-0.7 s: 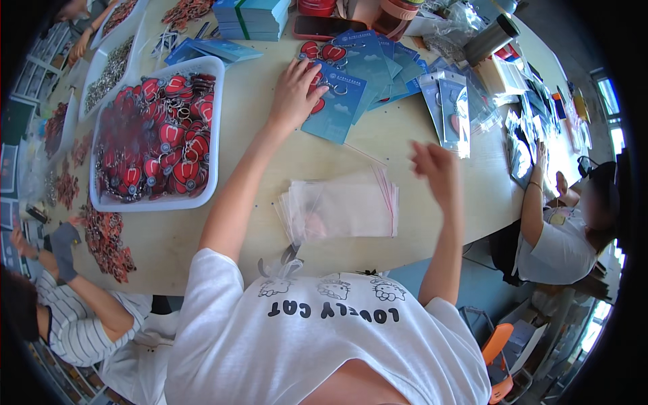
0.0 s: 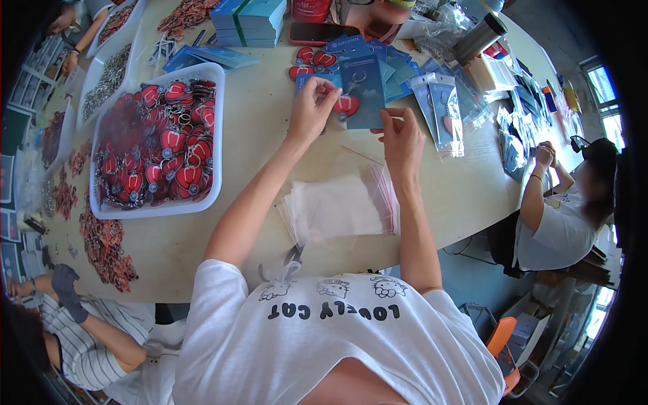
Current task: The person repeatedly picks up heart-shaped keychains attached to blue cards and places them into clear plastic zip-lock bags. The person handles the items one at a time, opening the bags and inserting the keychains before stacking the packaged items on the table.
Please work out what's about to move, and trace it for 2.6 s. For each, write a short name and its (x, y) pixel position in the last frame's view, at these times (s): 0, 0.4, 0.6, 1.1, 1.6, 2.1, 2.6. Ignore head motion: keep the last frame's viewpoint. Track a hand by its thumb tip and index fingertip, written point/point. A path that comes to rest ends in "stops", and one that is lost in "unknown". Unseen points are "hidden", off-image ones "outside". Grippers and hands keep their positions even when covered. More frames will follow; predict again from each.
blue card with red heart keychain: (361, 92) (365, 85) (361, 88) (346, 82) (402, 101) (413, 123) (417, 126)
clear plastic bag: (337, 196) (337, 196) (337, 196) (337, 196) (337, 196) (340, 195) (344, 176)
left hand: (343, 93)/(334, 89) (368, 107)/(363, 94) (360, 91)/(365, 100) (339, 88)/(355, 86) (355, 157)/(337, 135) (346, 174)/(339, 167) (348, 167)/(345, 166)
right hand: (383, 113)/(385, 115) (397, 109)/(392, 107) (390, 114)/(400, 102) (376, 117)/(382, 108) (423, 127)/(420, 120) (441, 139)/(440, 137) (451, 133)/(443, 126)

